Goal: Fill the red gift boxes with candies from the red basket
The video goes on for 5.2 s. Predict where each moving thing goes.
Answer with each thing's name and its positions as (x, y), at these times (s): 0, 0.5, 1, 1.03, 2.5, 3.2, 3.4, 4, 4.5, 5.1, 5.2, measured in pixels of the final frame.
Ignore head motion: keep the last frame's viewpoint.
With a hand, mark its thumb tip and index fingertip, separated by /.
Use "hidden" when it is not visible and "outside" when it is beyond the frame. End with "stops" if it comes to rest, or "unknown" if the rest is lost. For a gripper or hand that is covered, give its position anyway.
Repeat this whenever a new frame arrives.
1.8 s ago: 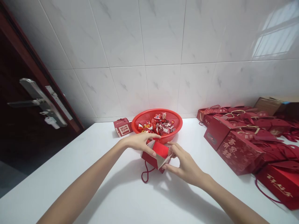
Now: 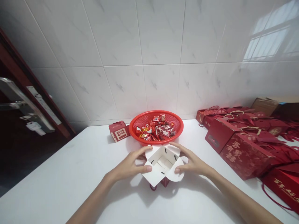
handful of red wrapped candies: hidden hidden hidden hidden (150, 123) (145, 120) (146, 120) (158, 128) (157, 130) (156, 119) (157, 120)
left hand: (152, 168)/(152, 148) (149, 127)/(151, 125) (156, 129)/(157, 121) (156, 128)/(157, 119) (152, 126)/(151, 126) (144, 118)/(146, 119) (145, 117)/(147, 119) (160, 135)/(160, 135) (157, 138)/(161, 132) (164, 120)/(156, 125) (163, 118)/(156, 125)
right hand: (174, 173)/(168, 143) (172, 121)/(171, 126) (164, 121)/(163, 121) (163, 121)/(163, 121) (172, 110)/(172, 112) (170, 114)/(171, 113) stops

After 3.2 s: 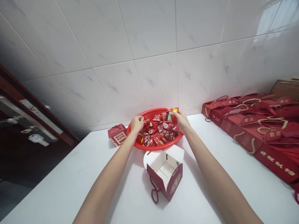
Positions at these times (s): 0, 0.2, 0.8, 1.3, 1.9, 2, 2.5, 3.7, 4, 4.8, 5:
handful of red wrapped candies: (144, 121) (145, 121) (158, 130) (158, 131) (155, 120) (156, 121) (156, 129) (156, 126) (152, 134) (155, 124) (163, 150)
left hand: (142, 118)/(145, 119) (143, 118)/(146, 119) (161, 137)/(161, 136) (159, 139)/(162, 133) (164, 120)/(156, 126) (163, 117)/(156, 126) (162, 132)/(156, 134) (153, 130)/(158, 131) (153, 140)/(154, 139) (162, 124)/(161, 121) (166, 145)/(168, 143)

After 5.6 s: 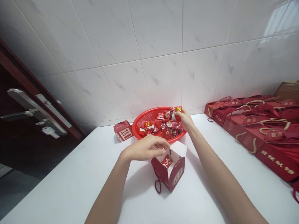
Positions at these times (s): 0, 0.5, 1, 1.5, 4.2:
red and yellow snack packet: (175, 113) (168, 119) (164, 160) (163, 163) (167, 169)
left hand: (165, 152)/(171, 152) (157, 163)/(157, 152) (151, 172)/(154, 156) (151, 175)/(157, 153) unknown
right hand: (174, 113)/(175, 110) (167, 120)/(166, 114) (163, 158)/(158, 146) (168, 165)/(159, 158) (182, 158)/(211, 184)

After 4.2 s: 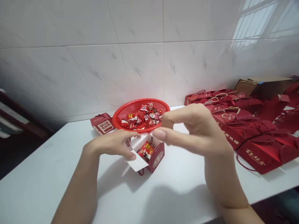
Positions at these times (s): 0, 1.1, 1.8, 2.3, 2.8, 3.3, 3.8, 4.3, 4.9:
red gift box with round gold emblem: hidden (149, 162) (150, 162) (151, 162) (152, 160) (158, 162) (159, 162) (163, 158) (163, 159)
right hand: (151, 130)/(174, 148) (164, 169)/(155, 144) (158, 164)/(152, 154) (154, 150)/(154, 142) (160, 137)/(153, 142) (160, 142)/(160, 150) (173, 138)/(174, 132) (163, 154)/(160, 151) (167, 151)/(159, 145)

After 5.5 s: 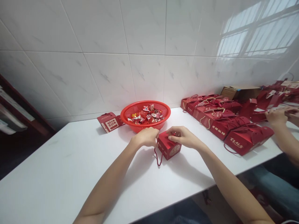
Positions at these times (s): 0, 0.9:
left hand: (156, 147)/(156, 142) (169, 123)/(168, 117)
right hand: (169, 137)/(165, 136) (169, 123)/(168, 122)

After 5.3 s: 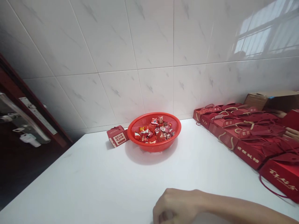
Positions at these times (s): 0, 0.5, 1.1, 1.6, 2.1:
red gift box with square cream label: (118, 136) (118, 136) (114, 141) (129, 164) (166, 168)
right hand: outside outside outside (151, 173)/(155, 174) (169, 151)/(180, 150)

